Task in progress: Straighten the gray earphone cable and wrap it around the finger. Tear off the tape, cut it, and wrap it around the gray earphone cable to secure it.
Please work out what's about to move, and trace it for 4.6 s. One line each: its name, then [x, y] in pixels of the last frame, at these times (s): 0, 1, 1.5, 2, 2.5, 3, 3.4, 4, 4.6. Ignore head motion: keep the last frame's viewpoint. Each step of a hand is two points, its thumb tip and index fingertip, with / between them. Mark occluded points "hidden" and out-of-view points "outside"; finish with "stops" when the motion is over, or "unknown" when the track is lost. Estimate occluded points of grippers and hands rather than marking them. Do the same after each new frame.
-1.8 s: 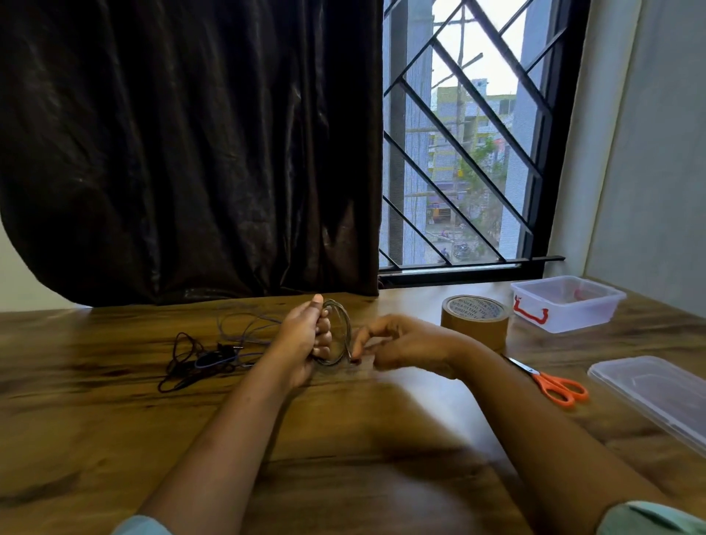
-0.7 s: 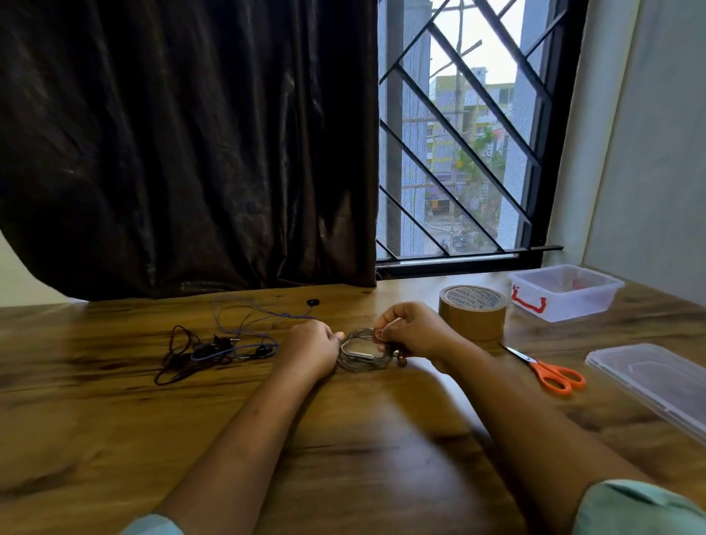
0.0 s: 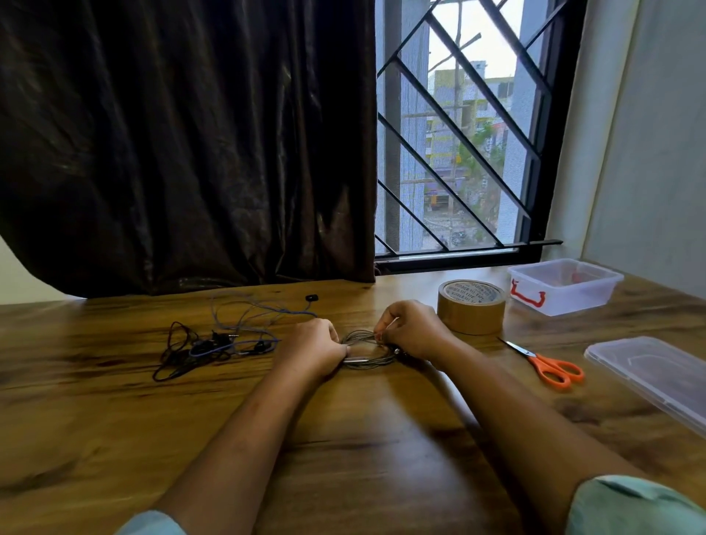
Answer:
gray earphones: [365, 350] [354, 348] [353, 344] [352, 337] [329, 317] [326, 314] [320, 312] [336, 334] [352, 356]
brown tape roll: [471, 307] [471, 307] [468, 298] [369, 301] [369, 308] [366, 311] [364, 311] [376, 306] [390, 309]
left hand: [353, 344]/[339, 344] [339, 324]/[347, 325] [331, 319]/[346, 319] [341, 307]/[344, 304] [347, 289]/[343, 283] [342, 288]/[345, 283] [338, 288]/[339, 285] [359, 289]/[357, 296] [364, 308]/[362, 315]
right hand: [382, 334]/[379, 335] [382, 333]/[369, 337] [456, 310]/[449, 300] [372, 298]/[359, 268] [366, 302]/[361, 271] [361, 305]/[355, 274] [359, 306]/[353, 275] [376, 299]/[368, 274] [384, 312]/[375, 298]

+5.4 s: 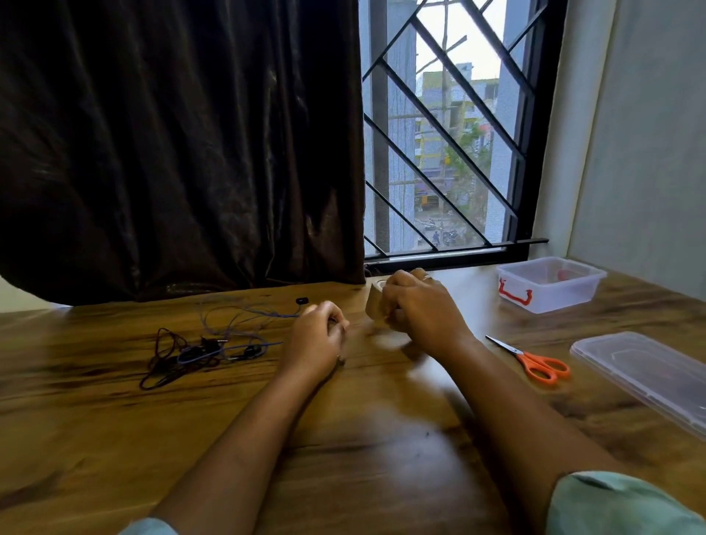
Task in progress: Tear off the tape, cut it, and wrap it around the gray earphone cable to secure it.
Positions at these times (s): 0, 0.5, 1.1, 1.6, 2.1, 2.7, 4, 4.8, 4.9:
gray earphones: [337, 331] [334, 312] [320, 286] [328, 301] [334, 298] stops
brown tape roll: [388, 304] [378, 323] [355, 336] [373, 333] [379, 338] stops
orange-handled scissors: [532, 362] [532, 362] [532, 362] [532, 362] [523, 359] [488, 369] [437, 288] [407, 284] [407, 282]
left hand: [345, 319]/[347, 324] [361, 292]/[355, 280] [352, 278]/[348, 274] [355, 286]/[355, 286] [364, 288]/[361, 286] stops
right hand: [390, 321]/[385, 315] [366, 288]/[376, 291] [356, 273]/[369, 273] [396, 247]/[385, 238] [537, 356]/[538, 353] [498, 364]/[499, 359] [426, 320]/[427, 290] [405, 308]/[399, 295] [406, 305]/[399, 295]

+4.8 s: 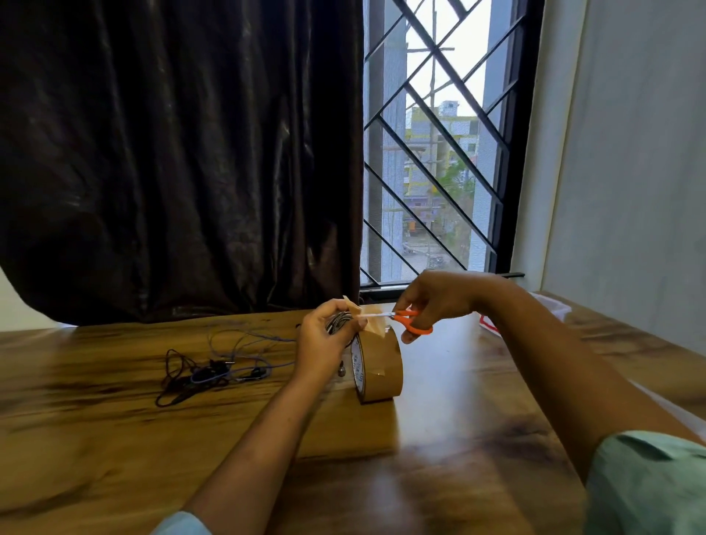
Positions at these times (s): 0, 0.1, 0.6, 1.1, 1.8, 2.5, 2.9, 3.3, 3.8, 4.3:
gray earphones: [339, 325] [338, 325] [338, 325] [339, 326] [343, 339] [336, 347] [331, 342] [334, 337] [335, 337] [320, 346]
brown tape roll: [377, 363] [377, 363] [377, 363] [377, 364] [377, 362] [378, 362] [373, 362] [376, 355] [377, 356] [389, 344]
orange-handled scissors: [402, 318] [402, 316] [409, 313] [424, 303] [389, 317] [386, 331] [390, 345] [454, 337] [446, 369] hidden
left hand: [365, 318]/[361, 311] [365, 318]/[361, 313] [365, 317]/[359, 307] [366, 318]/[356, 307] [351, 299]/[352, 290] [350, 302]/[352, 309] [340, 299]/[344, 307] [331, 293]/[341, 303] [330, 294]/[340, 304] [319, 301]/[326, 311]
right hand: [398, 337]/[393, 325] [399, 335]/[393, 326] [408, 332]/[395, 318] [426, 322]/[417, 311] [387, 344]/[385, 310] [387, 354]/[387, 323] [385, 368]/[392, 341] [434, 357]/[466, 337] [449, 375]/[453, 372] [392, 313]/[389, 333]

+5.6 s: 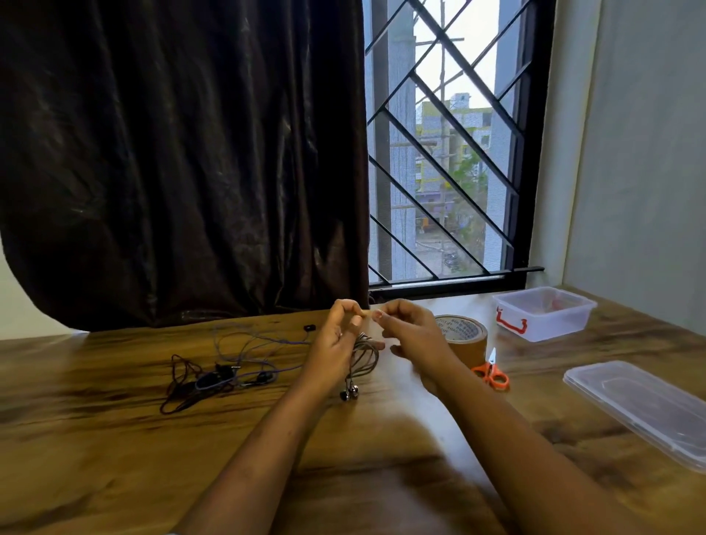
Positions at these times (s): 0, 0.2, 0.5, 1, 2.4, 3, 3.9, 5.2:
gray earphones: [360, 359] [358, 355] [348, 356] [341, 355] [351, 365] [348, 367] [357, 362] [356, 368]
small piece of brown tape: [370, 313] [367, 297] [362, 310] [353, 283] [351, 334] [355, 333] hidden [355, 332]
left hand: [360, 316]/[368, 317] [351, 313]/[365, 302] [339, 313]/[357, 306] [328, 308]/[337, 305] [347, 333]/[358, 338] [350, 332]/[355, 347] [364, 332]/[365, 337] [356, 335]/[358, 351]
right hand: [375, 313]/[373, 318] [370, 292]/[368, 298] [366, 307]/[358, 314] [344, 335]/[353, 290] [352, 345]/[358, 337] [356, 346]/[364, 346] [359, 339]/[373, 339] [364, 344]/[367, 350]

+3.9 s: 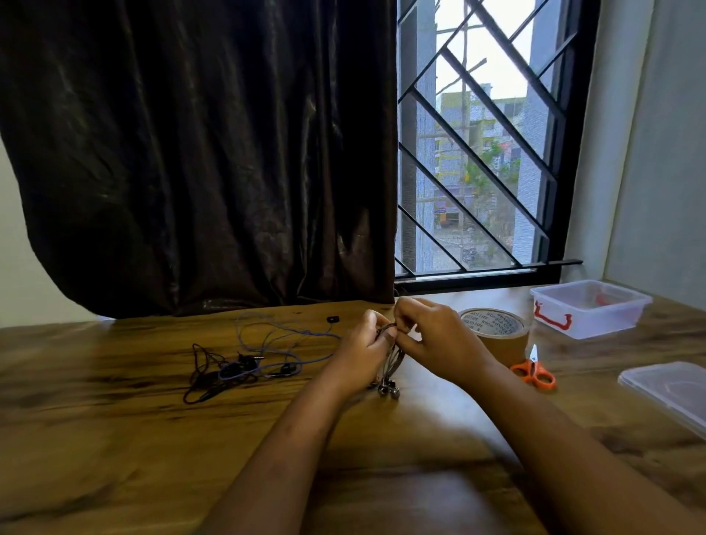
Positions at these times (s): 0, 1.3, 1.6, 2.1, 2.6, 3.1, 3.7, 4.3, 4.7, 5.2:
left hand: [396, 323]/[396, 329] [387, 326]/[389, 344] [393, 327]/[394, 344] [395, 336]/[398, 334] [386, 337]/[402, 338] [389, 335]/[393, 324] [389, 336]/[394, 324] [389, 327]/[394, 319] [391, 329]/[394, 315] [390, 335]/[394, 321]
right hand: [391, 330]/[406, 331] [395, 336]/[399, 343] [400, 337]/[398, 338] [400, 339]/[401, 337] [391, 330]/[392, 332] [394, 331]/[392, 329] [394, 332]/[393, 329] [396, 320]/[394, 323] [394, 316]/[392, 322] [391, 323]/[390, 337]

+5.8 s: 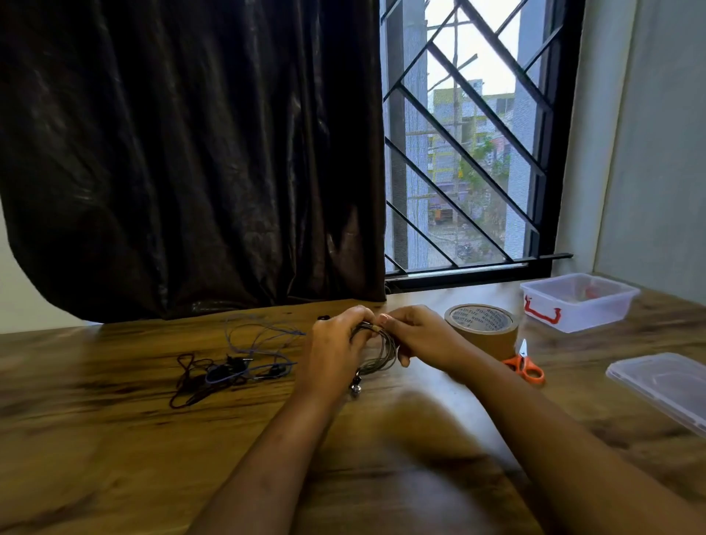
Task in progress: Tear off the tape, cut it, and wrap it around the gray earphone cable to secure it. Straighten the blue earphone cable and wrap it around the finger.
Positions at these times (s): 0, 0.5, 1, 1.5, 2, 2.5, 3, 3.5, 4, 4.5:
gray earphones: [375, 349] [380, 347] [376, 347] [383, 357] [387, 363] [390, 368] [576, 420] [618, 429] stops
left hand: [373, 328]/[380, 321] [378, 329]/[379, 317] [377, 324]/[374, 321] [368, 350]/[363, 340] [353, 349]/[352, 341] [366, 341]/[372, 344] [507, 407]/[523, 407] [445, 413]/[463, 411] [282, 369]/[291, 363] [287, 354]/[283, 346]
right hand: [375, 314]/[378, 340] [377, 323]/[379, 333] [379, 332]/[385, 313] [396, 337]/[404, 325] [402, 325]/[402, 328] [418, 363]/[410, 365] [650, 438]/[626, 438] [479, 450]/[462, 425] [337, 391]/[326, 379] [316, 357]/[317, 355]

